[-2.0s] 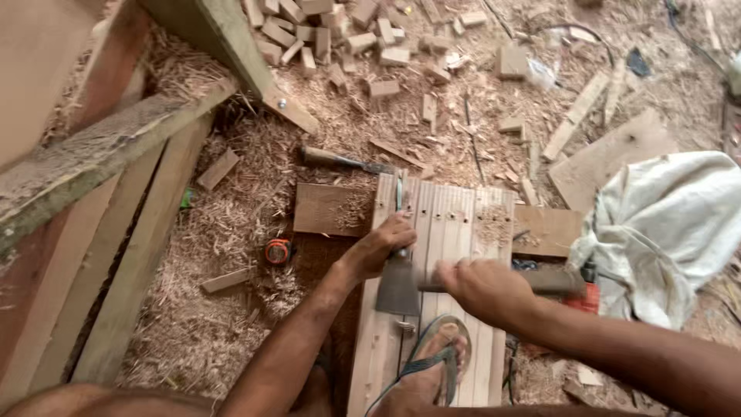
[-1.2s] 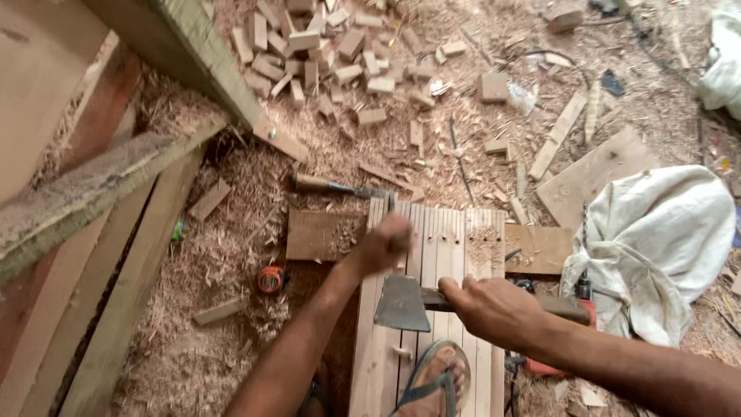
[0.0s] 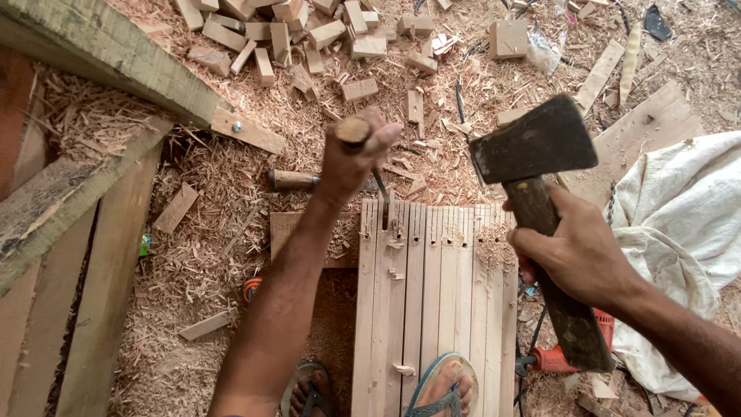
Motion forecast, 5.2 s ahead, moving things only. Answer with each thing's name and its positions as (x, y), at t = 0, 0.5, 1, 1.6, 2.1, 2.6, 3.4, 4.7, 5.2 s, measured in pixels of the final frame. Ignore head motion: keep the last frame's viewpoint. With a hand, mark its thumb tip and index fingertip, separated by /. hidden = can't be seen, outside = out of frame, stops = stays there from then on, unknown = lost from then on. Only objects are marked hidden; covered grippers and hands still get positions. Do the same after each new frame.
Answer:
hatchet with dark head and wooden handle: (540, 211) (586, 146) (476, 166) (478, 139) (460, 113) (445, 108) (492, 22) (475, 256) (473, 261)
chisel with round wooden handle: (366, 156) (413, 165) (410, 178) (415, 156) (402, 147) (395, 145) (389, 138) (379, 152) (343, 209)
left hand: (392, 130)/(383, 151) (461, 153)/(438, 167) (454, 173)/(455, 165) (437, 120)/(434, 126) (427, 109)/(425, 122) (415, 118)/(415, 128) (405, 92)/(406, 105) (394, 111)/(386, 112) (345, 161)/(349, 179)
right hand: (505, 233)/(517, 220) (539, 173)/(553, 148) (459, 188)/(467, 154) (481, 162)/(488, 148) (456, 141)/(462, 130) (440, 135)/(447, 127) (448, 36)/(459, 34) (474, 270)/(477, 258) (474, 271)/(476, 260)

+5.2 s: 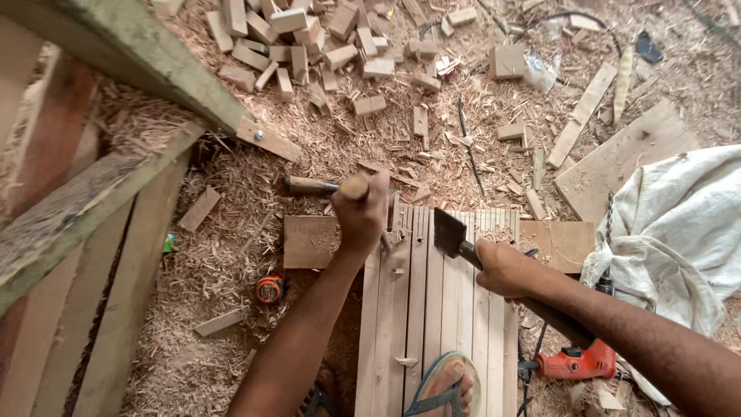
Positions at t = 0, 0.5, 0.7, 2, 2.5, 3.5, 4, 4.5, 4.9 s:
hatchet with dark head and wooden handle: (484, 264) (497, 263) (491, 253) (466, 223) (453, 230) (461, 243) (498, 254) (488, 278) (443, 308)
chisel with round wooden handle: (367, 211) (363, 202) (360, 199) (397, 209) (398, 205) (410, 201) (395, 216) (398, 264) (389, 253)
left hand: (370, 168)/(372, 184) (378, 173)/(377, 190) (376, 167)/(377, 187) (438, 194)/(434, 182) (438, 200)/(437, 202) (438, 204)/(417, 214) (429, 213)/(417, 219) (422, 258)/(403, 262) (430, 257)/(427, 250)
right hand: (485, 273)/(486, 263) (493, 275)/(502, 268) (482, 267)/(493, 259) (463, 246)/(457, 208) (446, 247)/(450, 227) (432, 261)/(436, 265) (471, 260)/(478, 253) (464, 290)/(475, 275) (428, 321)/(441, 310)

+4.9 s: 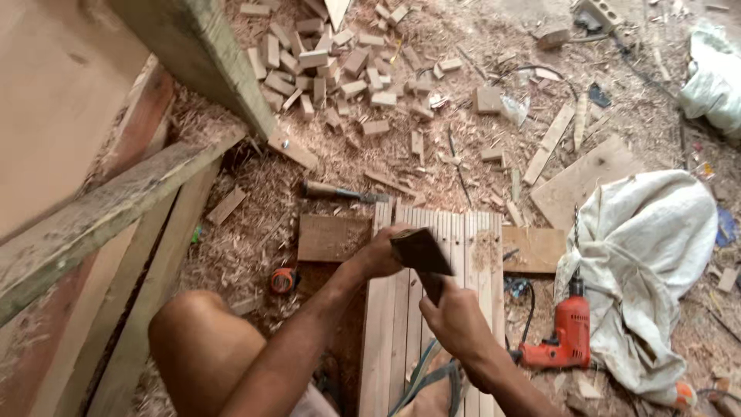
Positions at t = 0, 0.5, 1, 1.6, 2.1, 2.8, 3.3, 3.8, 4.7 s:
hatchet with dark head and wooden handle: (438, 290) (452, 277) (477, 296) (455, 299) (463, 289) (485, 301) (500, 328) (481, 274) (557, 302)
chisel with round wooden handle: (391, 246) (402, 191) (401, 249) (407, 205) (400, 233) (407, 242) (408, 237) (405, 226) (409, 221)
left hand: (426, 250)/(423, 243) (425, 189)/(420, 194) (418, 262)/(404, 265) (423, 211)/(415, 218) (418, 228)/(406, 238) (426, 245)/(414, 251) (433, 245)/(418, 248) (424, 218)/(418, 225) (425, 215)/(412, 230)
right hand: (425, 300)/(435, 293) (439, 287)/(452, 273) (459, 296)/(467, 283) (437, 306)/(450, 287) (446, 293)/(453, 285) (451, 285)/(454, 281) (446, 295)/(444, 293) (461, 282)/(473, 275) (532, 327)/(555, 315)

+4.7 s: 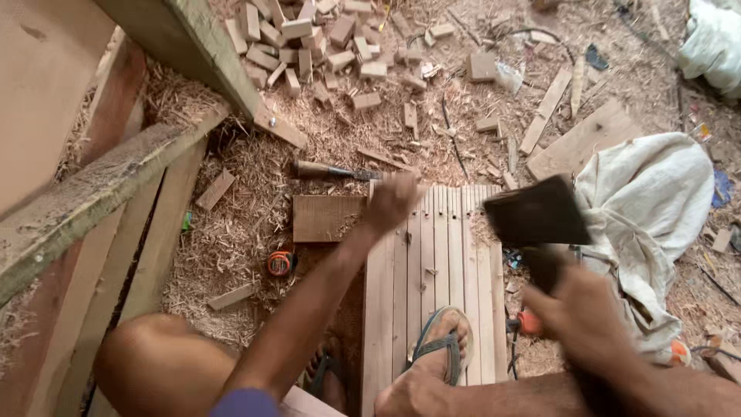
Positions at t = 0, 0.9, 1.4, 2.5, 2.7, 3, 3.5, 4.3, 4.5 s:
hatchet with dark head and wooden handle: (550, 269) (514, 210) (493, 190) (562, 71) (494, 94) (507, 97) (463, 120) (446, 86) (442, 119)
chisel with round wooden handle: (399, 195) (378, 137) (378, 147) (409, 145) (409, 146) (396, 130) (394, 135) (398, 138) (393, 142)
left hand: (415, 187)/(402, 204) (402, 116)/(398, 135) (398, 127)/(395, 144) (432, 126)/(424, 140) (434, 134)/(429, 145) (416, 102)/(413, 112) (403, 93)/(411, 95) (418, 115)/(418, 120) (421, 105)/(413, 96)
right hand: (525, 294)/(548, 282) (491, 217)/(497, 213) (468, 198)/(475, 196) (512, 93)/(521, 96) (448, 113)/(450, 111) (490, 117)/(495, 120) (454, 142)/(461, 137) (430, 95)/(427, 83) (441, 141)/(445, 128)

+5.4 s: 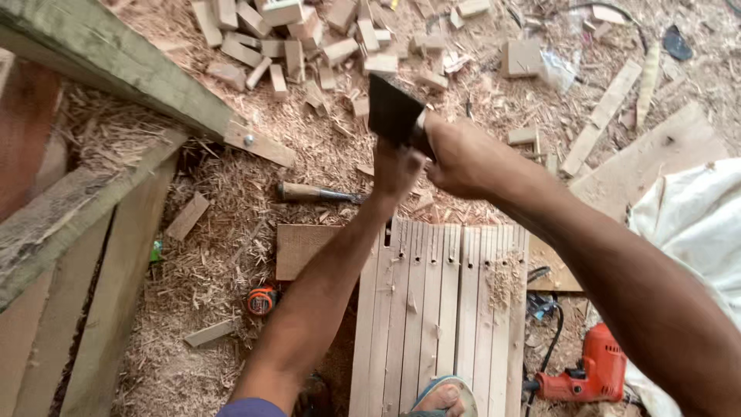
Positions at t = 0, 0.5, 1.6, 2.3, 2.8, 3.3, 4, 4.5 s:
hatchet with dark head and wooden handle: (431, 141) (441, 137) (480, 284) (479, 281) (551, 80) (566, 113) (437, 141) (434, 151)
chisel with round wooden handle: (396, 171) (398, 166) (387, 184) (364, 210) (401, 166) (398, 161) (398, 172) (397, 181)
left hand: (427, 134)/(426, 140) (424, 134)/(425, 142) (414, 151)/(411, 162) (394, 182)/(392, 204) (429, 139)/(431, 150) (421, 111)/(422, 127) (423, 142)/(421, 160) (419, 149)/(418, 161)
right hand: (429, 165)/(418, 149) (426, 162)/(436, 155) (462, 292)/(467, 298) (462, 288)/(467, 291) (500, 56)/(502, 41) (500, 29)/(511, 35) (435, 167)/(441, 159) (425, 173)/(431, 165)

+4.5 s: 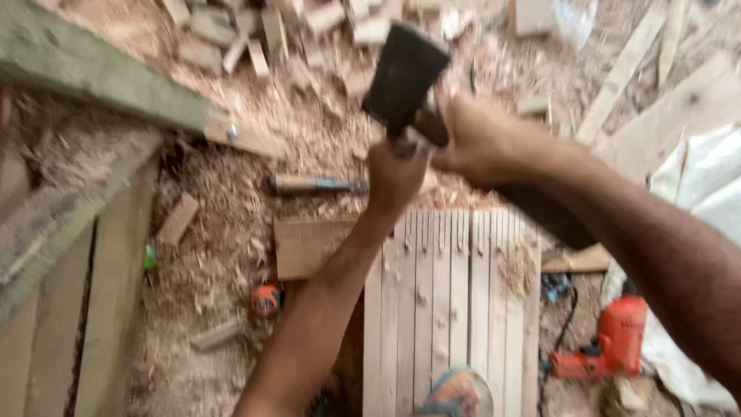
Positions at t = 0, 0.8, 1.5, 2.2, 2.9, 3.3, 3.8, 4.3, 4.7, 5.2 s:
hatchet with dark head and wooden handle: (440, 132) (486, 230) (496, 296) (508, 291) (597, 230) (444, 261) (494, 298) (495, 323) (493, 315) (617, 233)
chisel with round wooden handle: (398, 164) (391, 160) (337, 179) (375, 210) (401, 215) (398, 176) (396, 183) (371, 314) (364, 202) (401, 189)
left hand: (421, 127)/(421, 141) (406, 126)/(406, 126) (369, 140)/(371, 159) (403, 177)/(405, 196) (437, 197)/(426, 215) (433, 150)/(432, 152) (425, 165)/(423, 190) (395, 231)/(396, 255) (386, 164)/(381, 190) (431, 167)/(427, 181)
right hand: (431, 158)/(437, 148) (468, 242)/(471, 236) (476, 303)/(484, 312) (481, 297)/(490, 295) (527, 264)/(535, 243) (435, 290)/(440, 255) (471, 313)/(476, 321) (483, 336)/(490, 344) (480, 331)/(483, 325) (569, 261)/(583, 253)

